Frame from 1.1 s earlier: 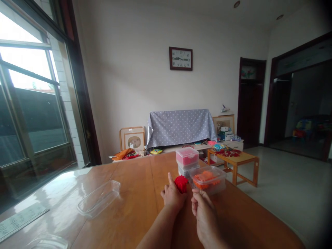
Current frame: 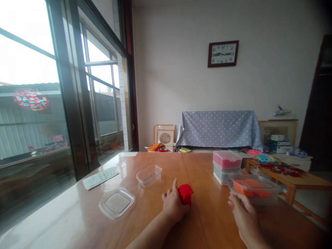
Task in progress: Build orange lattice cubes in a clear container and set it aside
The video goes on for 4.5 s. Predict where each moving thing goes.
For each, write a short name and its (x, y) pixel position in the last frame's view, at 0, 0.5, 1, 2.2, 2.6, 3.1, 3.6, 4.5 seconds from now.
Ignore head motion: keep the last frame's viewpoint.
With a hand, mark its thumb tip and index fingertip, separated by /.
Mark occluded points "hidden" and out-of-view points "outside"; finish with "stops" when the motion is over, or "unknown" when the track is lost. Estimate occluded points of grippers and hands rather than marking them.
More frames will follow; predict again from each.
red lattice block stack: (185, 194) (162, 197) stops
empty clear plastic container: (149, 176) (149, 176) (149, 176) (184, 199) stops
left hand: (188, 208)/(175, 182) (161, 212)/(155, 183) (159, 213)/(155, 185) (159, 213)/(155, 184) (159, 212)/(155, 184) stops
right hand: (232, 195)/(231, 194) (214, 196)/(214, 194) (163, 181)/(160, 173) (193, 209)/(191, 207) (198, 199)/(196, 191) (200, 182)/(199, 183) (200, 186)/(198, 190) (199, 190)/(198, 193)

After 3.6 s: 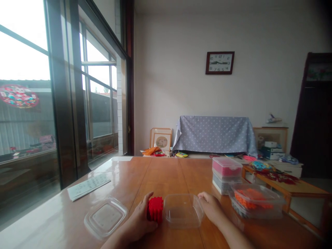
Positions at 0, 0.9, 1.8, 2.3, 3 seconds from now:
right hand: (200, 197)/(198, 201) (199, 201)/(197, 204) (197, 203)/(197, 206) (197, 203)/(196, 206) (195, 208)/(195, 209)

